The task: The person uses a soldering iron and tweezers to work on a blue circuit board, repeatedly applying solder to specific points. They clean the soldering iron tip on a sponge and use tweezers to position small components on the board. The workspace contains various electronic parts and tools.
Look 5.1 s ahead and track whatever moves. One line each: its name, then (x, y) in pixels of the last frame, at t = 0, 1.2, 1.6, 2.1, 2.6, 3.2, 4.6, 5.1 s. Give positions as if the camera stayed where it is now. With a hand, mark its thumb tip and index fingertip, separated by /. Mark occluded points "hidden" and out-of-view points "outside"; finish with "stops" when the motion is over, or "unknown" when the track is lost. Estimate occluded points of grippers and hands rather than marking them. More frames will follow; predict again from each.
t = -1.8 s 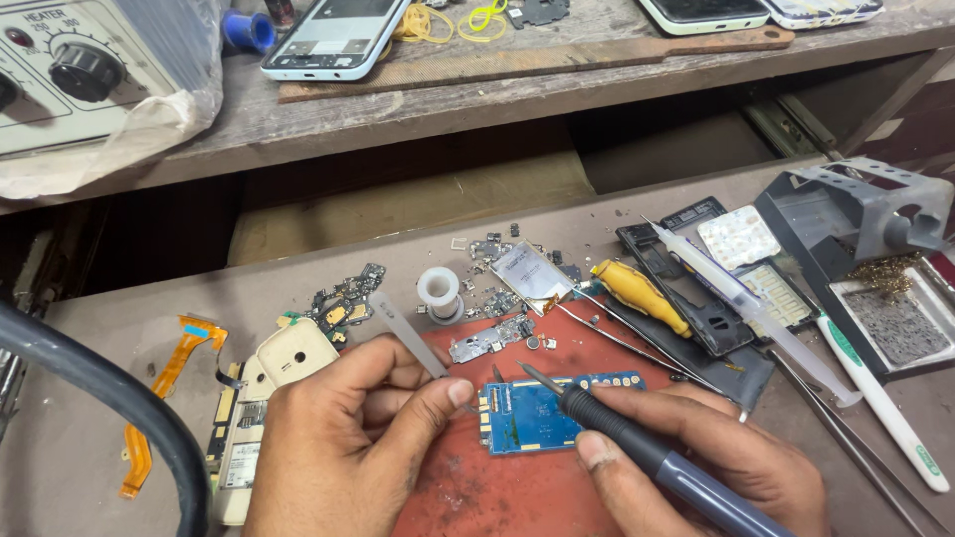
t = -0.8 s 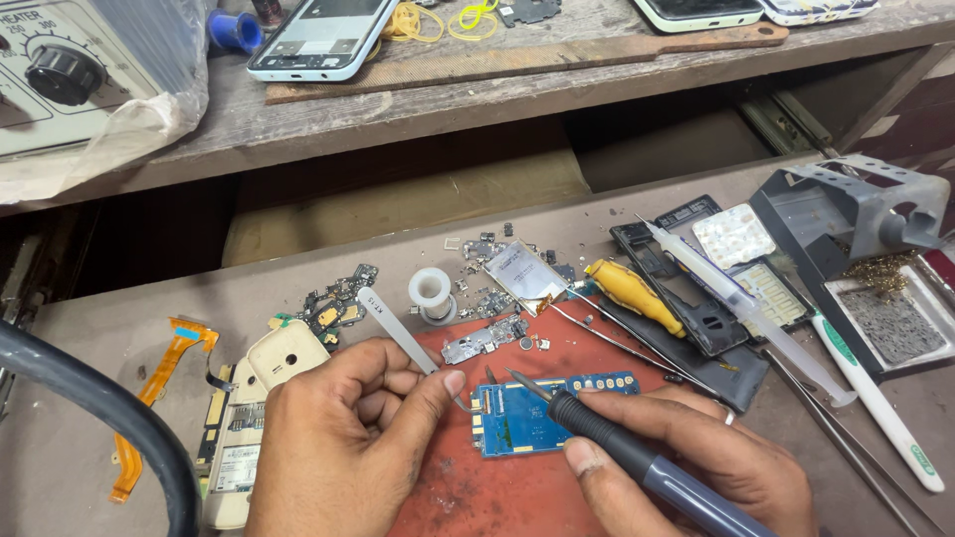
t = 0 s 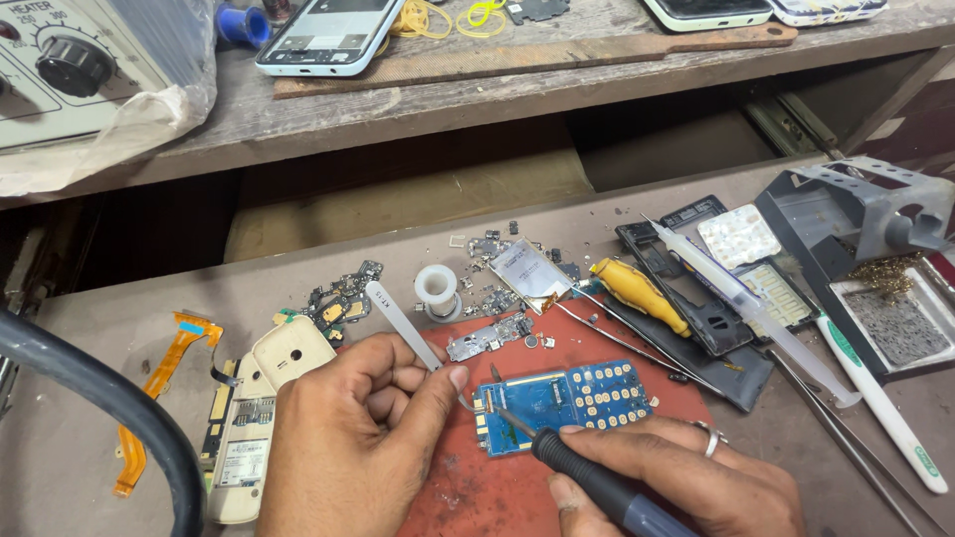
right hand: (567, 472)/(572, 432) (561, 478)/(572, 443) (564, 480)/(572, 449) (562, 476)/(570, 434) (562, 478)/(567, 433) (552, 486)/(563, 449) (553, 499)/(561, 454) (554, 491)/(566, 451)

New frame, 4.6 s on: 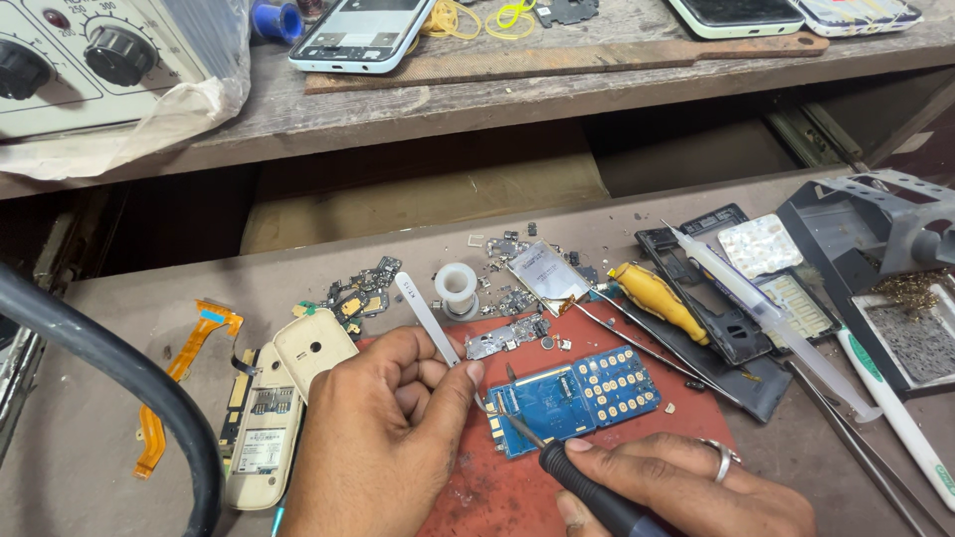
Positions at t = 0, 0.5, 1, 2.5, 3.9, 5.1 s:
right hand: (569, 499)/(578, 454) (571, 491)/(583, 451) (569, 484)/(587, 445) (579, 531)/(564, 477) (577, 525)/(566, 486) (549, 521)/(555, 457)

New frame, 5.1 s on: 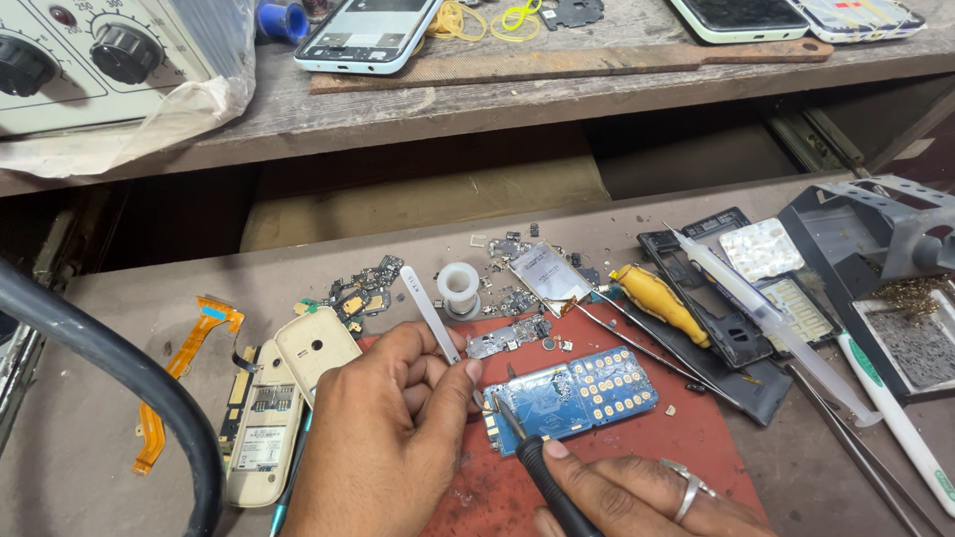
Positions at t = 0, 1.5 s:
right hand: (550, 523)/(557, 459) (606, 487)/(611, 433)

